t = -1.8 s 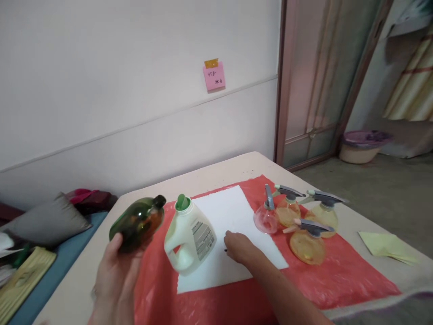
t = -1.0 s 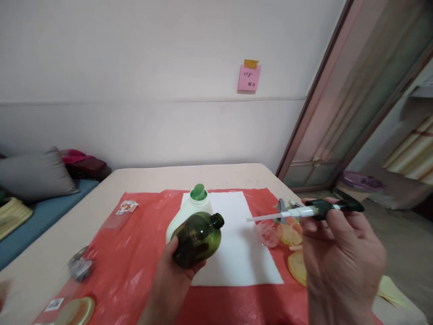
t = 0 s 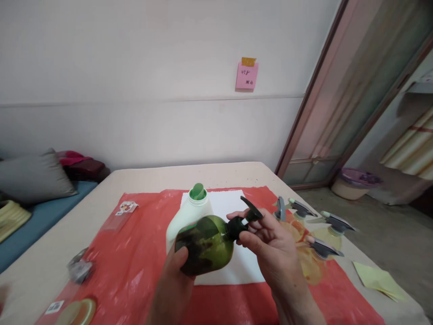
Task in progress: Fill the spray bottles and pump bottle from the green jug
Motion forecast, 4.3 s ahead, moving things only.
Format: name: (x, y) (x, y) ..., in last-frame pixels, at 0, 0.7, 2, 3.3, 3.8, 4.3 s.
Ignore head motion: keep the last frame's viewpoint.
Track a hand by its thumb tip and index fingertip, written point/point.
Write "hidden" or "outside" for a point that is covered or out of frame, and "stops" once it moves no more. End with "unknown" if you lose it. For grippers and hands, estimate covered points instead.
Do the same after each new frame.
dark green pump bottle: (204, 245) (204, 244) (218, 252) hidden (177, 199) (177, 199)
black pump head with tube: (244, 220) (244, 219) (238, 233) hidden (174, 186) (174, 186)
left hand: (185, 242)/(193, 227) (188, 246)/(191, 225) (223, 263)/(202, 229) unknown
right hand: (239, 229)/(241, 215) (239, 228)/(242, 215) (219, 245)/(225, 223) (222, 227)/(219, 228) (260, 209)/(275, 199) (266, 208)/(268, 208)

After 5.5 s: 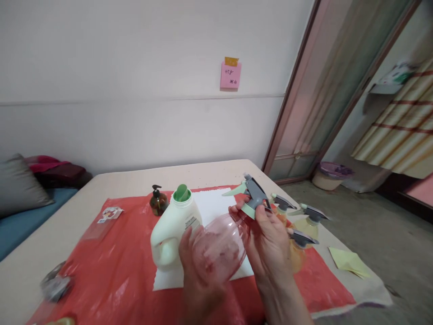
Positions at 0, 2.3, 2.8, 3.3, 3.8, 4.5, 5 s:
pink spray bottle: (220, 248) (142, 210) (142, 204) (141, 199) (140, 194) (144, 192) (151, 187)
grey spray head with green trigger: (252, 194) (258, 196) (259, 196) stops
right hand: (258, 202)/(252, 201) (251, 197)/(253, 198) (251, 196)/(253, 198) (253, 196)/(255, 198) stops

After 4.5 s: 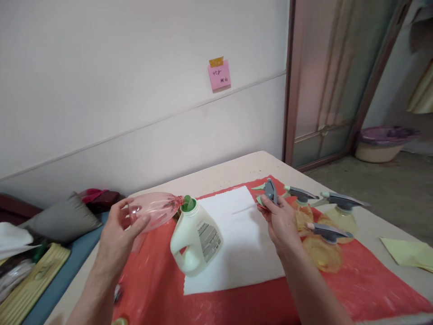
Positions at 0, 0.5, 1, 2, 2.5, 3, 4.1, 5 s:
pink spray bottle: (153, 209) (158, 204) (164, 194) (159, 200) (195, 235) (196, 241) (202, 247) (214, 252)
grey spray head with green trigger: (269, 192) (268, 192) (268, 192) (265, 193) (284, 184) (270, 188) (237, 201) (238, 199)
left hand: (149, 210)/(135, 199) (157, 205)/(143, 192) (163, 195)/(151, 176) (159, 205)/(146, 181) (176, 236)/(183, 226) (179, 239)/(185, 226) (199, 262)/(179, 236) (214, 283)/(202, 237)
right hand: (261, 194)/(265, 196) (260, 194)/(264, 196) (260, 194)/(264, 195) (257, 195)/(261, 196) (279, 188)/(282, 188) (264, 197)/(272, 197) (230, 217)/(229, 205) (237, 207)/(234, 206)

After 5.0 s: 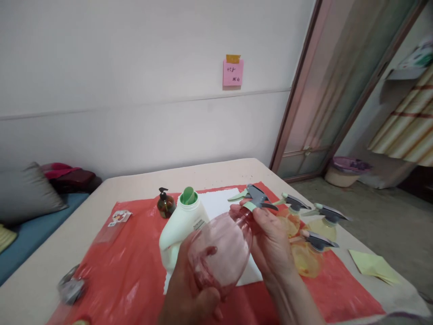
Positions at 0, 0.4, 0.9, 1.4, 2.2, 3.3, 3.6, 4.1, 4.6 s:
pink spray bottle: (220, 251) (219, 247) (222, 244) (228, 246) (221, 244) (148, 245) (141, 225) (150, 223) (159, 220)
grey spray head with green trigger: (255, 197) (256, 197) (259, 196) (264, 194) (260, 197) (80, 232) (111, 210) (132, 207) (151, 205)
left hand: (223, 287)/(203, 234) (205, 255)/(190, 226) (216, 284)/(195, 242) (218, 285)/(198, 227) (211, 278)/(186, 227) (149, 250)/(128, 232) (145, 222)/(130, 218) unknown
right hand: (254, 206)/(246, 205) (253, 207)/(245, 202) (257, 207)/(249, 200) (261, 205)/(253, 199) (257, 208)/(249, 201) (241, 229)/(237, 209) (246, 218)/(242, 208) (245, 214)/(241, 209) (232, 227)/(227, 223)

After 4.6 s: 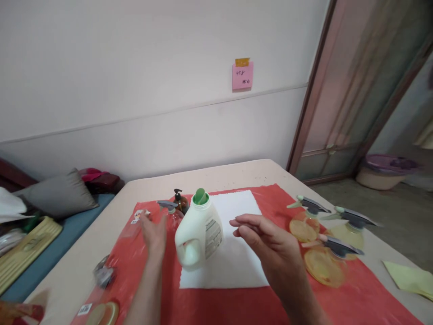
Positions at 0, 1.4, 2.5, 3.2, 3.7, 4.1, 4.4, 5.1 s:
yellow spray bottle: (325, 266) (238, 247) (230, 253) (230, 252) (194, 241) (169, 226) (174, 219) (175, 212)
grey spray head with peach trigger: (340, 246) (264, 202) (238, 204) (340, 182) (311, 183) (310, 181) stops
left hand: (158, 211)/(141, 209) (248, 289)/(205, 246) (219, 252)/(219, 234) (216, 250)/(234, 253) (182, 248)/(187, 230) (161, 228)/(161, 215) (170, 220)/(162, 210) (173, 208)/(161, 201)
right hand: (240, 226)/(235, 222) (257, 210)/(256, 201) (236, 214)/(235, 205) (316, 191)/(311, 191) (299, 187)/(298, 191) (298, 187)/(296, 192) (297, 186)/(296, 189) (300, 186)/(298, 188)

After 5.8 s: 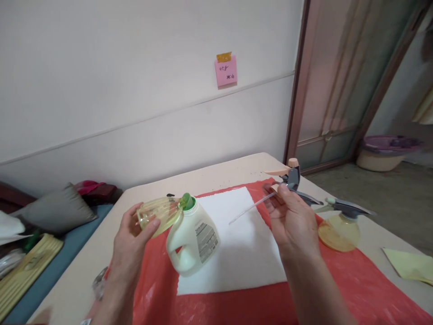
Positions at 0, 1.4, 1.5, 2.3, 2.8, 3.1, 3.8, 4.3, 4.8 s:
yellow spray bottle: (159, 215) (159, 200) (160, 199) (162, 205) (160, 219) (162, 224) (191, 239) (195, 239) (204, 239)
grey spray head with peach trigger: (290, 176) (294, 176) (294, 176) (290, 176) (282, 176) (269, 183) (315, 178) (290, 183) (237, 197)
left hand: (158, 214)/(143, 203) (166, 201)/(152, 182) (167, 200)/(153, 180) (169, 211)/(156, 182) (159, 220)/(144, 207) (159, 229)/(153, 216) (187, 252)/(184, 223) (190, 253)/(187, 224) (201, 254)/(196, 224)
right hand: (280, 182)/(281, 186) (283, 182)/(283, 186) (283, 182)/(283, 186) (280, 184)/(279, 185) (270, 184)/(272, 185) (255, 189)/(260, 189) (292, 186)/(292, 188) (272, 190)/(275, 191) (233, 204)/(231, 201)

